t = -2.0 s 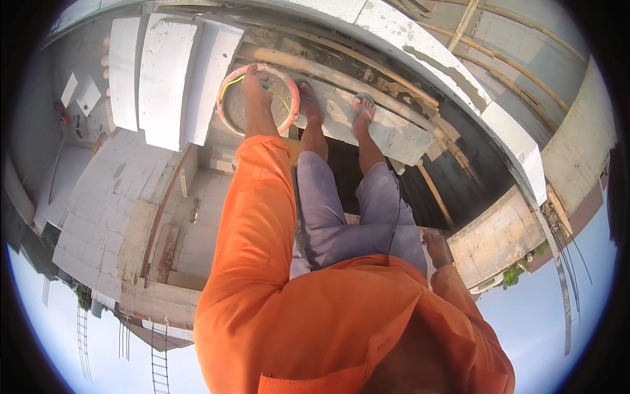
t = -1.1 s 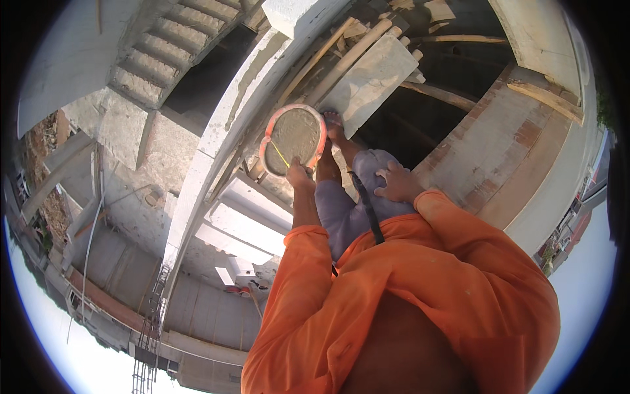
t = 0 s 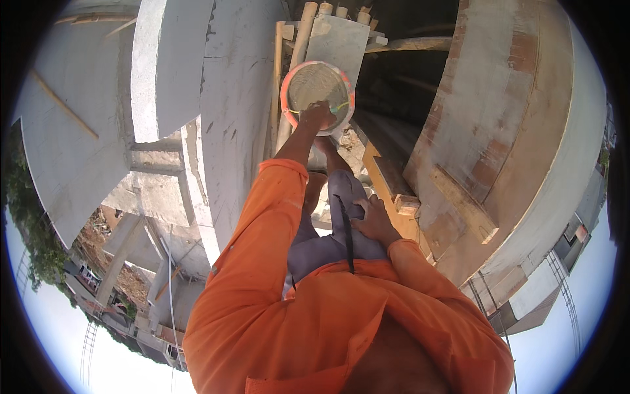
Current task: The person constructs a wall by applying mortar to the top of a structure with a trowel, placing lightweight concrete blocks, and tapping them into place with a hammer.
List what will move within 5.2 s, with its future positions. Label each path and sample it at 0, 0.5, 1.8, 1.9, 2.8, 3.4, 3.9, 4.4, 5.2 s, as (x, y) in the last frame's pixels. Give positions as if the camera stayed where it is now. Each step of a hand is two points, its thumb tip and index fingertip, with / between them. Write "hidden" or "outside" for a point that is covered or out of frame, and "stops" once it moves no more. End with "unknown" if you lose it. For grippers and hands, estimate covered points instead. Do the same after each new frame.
left hand: (330, 116)/(323, 108) (264, 261)/(265, 263) (232, 260)/(234, 260) (221, 253)/(223, 254) (226, 250)/(226, 247) (206, 189)/(204, 189) (229, 14)/(235, 14) unknown
right hand: (351, 223)/(356, 203) (349, 195)/(350, 182) (376, 241)/(382, 227) (402, 234)/(412, 220) (515, 199)/(530, 203) (502, 185)/(515, 187) (502, 192)/(516, 196) (486, 203)/(501, 208) (500, 191)/(514, 198)

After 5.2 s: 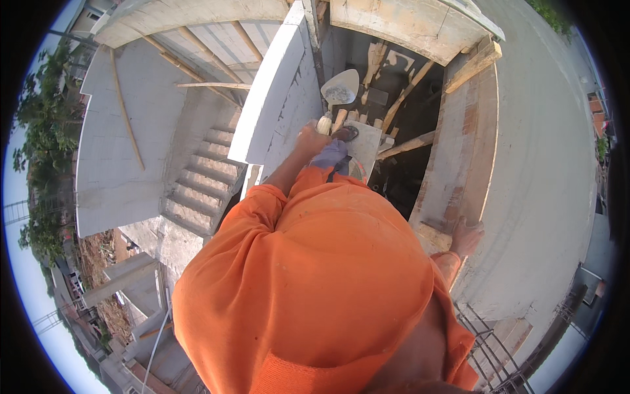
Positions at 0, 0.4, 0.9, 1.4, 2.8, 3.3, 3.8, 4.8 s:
wooden-handled trowel: (338, 94) (260, 164) (246, 190) (260, 214) (337, 169) (334, 178) (337, 187) (232, 267)
left hand: (329, 140)/(318, 130) (272, 188)/(267, 184) (270, 216)/(267, 215) (272, 240)/(264, 228) (323, 181)/(318, 174) (327, 203)/(320, 197) (331, 215)/(331, 213) (245, 287)/(241, 285)
right hand: (464, 217)/(480, 223) (463, 214)/(479, 218) (465, 215)/(484, 217) (482, 211)/(500, 209) (327, 270)/(329, 261) (325, 267)/(331, 259) (339, 265)/(343, 259) (370, 254)/(374, 246)

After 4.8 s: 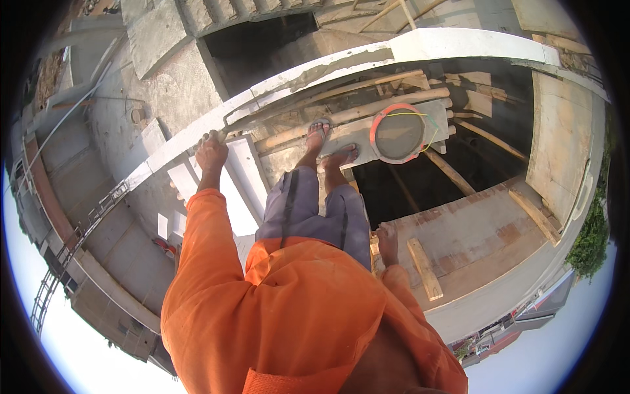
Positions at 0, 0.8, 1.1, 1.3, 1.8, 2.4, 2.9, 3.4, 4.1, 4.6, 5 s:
wooden-handled trowel: (236, 110) (273, 86) (385, 124) (401, 136) (404, 143) (225, 111) (169, 150) (240, 107) (218, 116) (319, 131) (406, 125)
left hand: (221, 141)/(217, 135) (255, 119)/(249, 113) (343, 142)/(339, 130) (370, 144)/(366, 135) (375, 159)/(374, 155) (217, 131)/(215, 120) (165, 171)/(164, 169) (239, 123)/(237, 111) (201, 151)/(199, 147) (295, 149)/(291, 140) (377, 144)/(372, 134)
right hand: (379, 230)/(383, 223) (371, 217)/(373, 209) (349, 210)/(354, 198) (341, 208)/(350, 192) (337, 211)/(344, 195) (327, 218)/(335, 202) (327, 225)/(336, 212) (337, 225)/(344, 212) (347, 225)/(353, 214) (337, 215)/(348, 199) (339, 210)/(351, 195)

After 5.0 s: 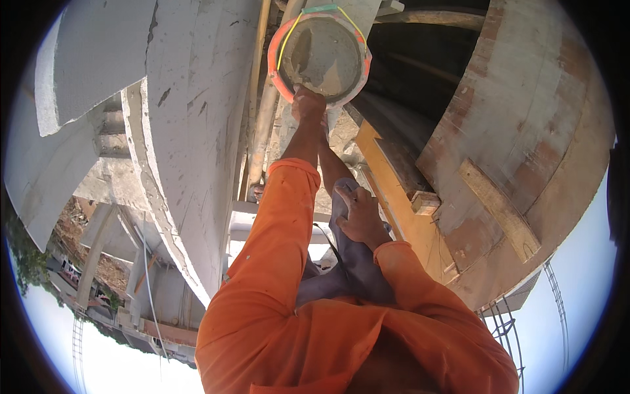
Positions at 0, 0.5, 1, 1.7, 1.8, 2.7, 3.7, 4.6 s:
wooden-handled trowel: (300, 55) (302, 88) (123, 114) (105, 106) (116, 118) (305, 99) (299, 127) (299, 127)
left hand: (317, 95)/(303, 91) (320, 155)/(317, 146) (211, 81)/(201, 85) (210, 34)/(189, 63) (208, 45)/(195, 66) (325, 137)/(304, 122) (291, 257)/(291, 252) (299, 272)/(298, 266)
right hand: (342, 218)/(341, 188) (351, 210)/(352, 179) (399, 187)/(400, 160) (406, 188)/(406, 163) (406, 190)/(408, 166) (381, 220)/(384, 199) (349, 236)/(346, 215) (327, 124)/(343, 115)

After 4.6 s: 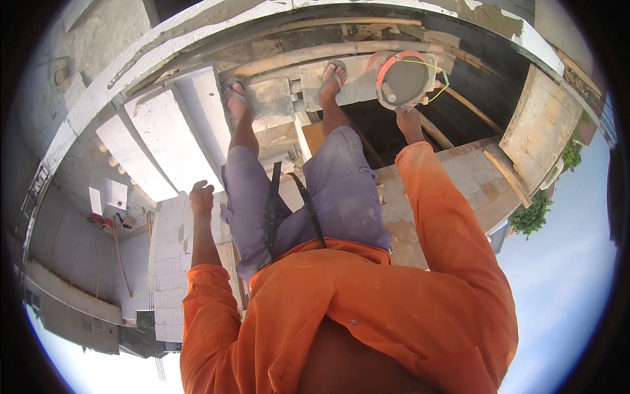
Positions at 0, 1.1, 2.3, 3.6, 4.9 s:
white lightweight concrete block: (204, 116) (204, 116) (204, 116) (202, 139) (269, 38)
left hand: (211, 190)/(207, 184) (225, 190)/(220, 188) (220, 174)/(222, 177) (222, 186)/(215, 192) (149, 152)/(135, 85)
right hand: (394, 105)/(398, 110) (371, 99)/(374, 108) (262, 87)/(260, 75) (184, 109)/(161, 96) (337, 47)/(302, 5)

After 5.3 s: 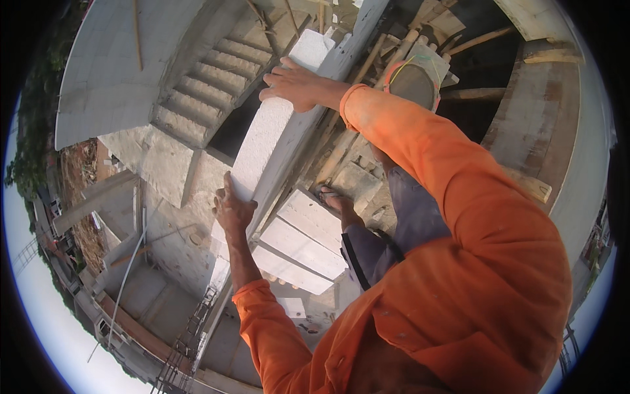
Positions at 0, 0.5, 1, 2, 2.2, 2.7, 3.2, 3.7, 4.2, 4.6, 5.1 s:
white lightweight concrete block: (273, 120) (286, 95) (288, 103) (301, 72) (290, 91) (291, 91) (300, 71) (302, 88) (302, 83) (292, 109) (292, 109)
wooden-handled hammer: hidden hidden hidden hidden hidden hidden hidden (539, 271) (539, 271) (535, 253) (565, 165)
left hand: (251, 206)/(227, 173) (261, 184)/(236, 150) (261, 198)/(236, 165) (271, 164)/(246, 130) (272, 162)/(247, 127) (271, 160)/(248, 127) (266, 164)/(241, 132) (262, 162)/(232, 125) (289, 147)/(269, 127) (279, 192)/(267, 185) (401, 165)/(387, 132)
right hand: (298, 97)/(265, 98) (313, 74)/(280, 75) (303, 90)/(275, 91) (326, 56)/(292, 57) (326, 55)/(293, 53) (323, 56)/(295, 48) (317, 60)/(284, 57) (407, 150)/(405, 127) (519, 258)/(514, 240) (532, 247)/(532, 236) (507, 126)/(511, 129)

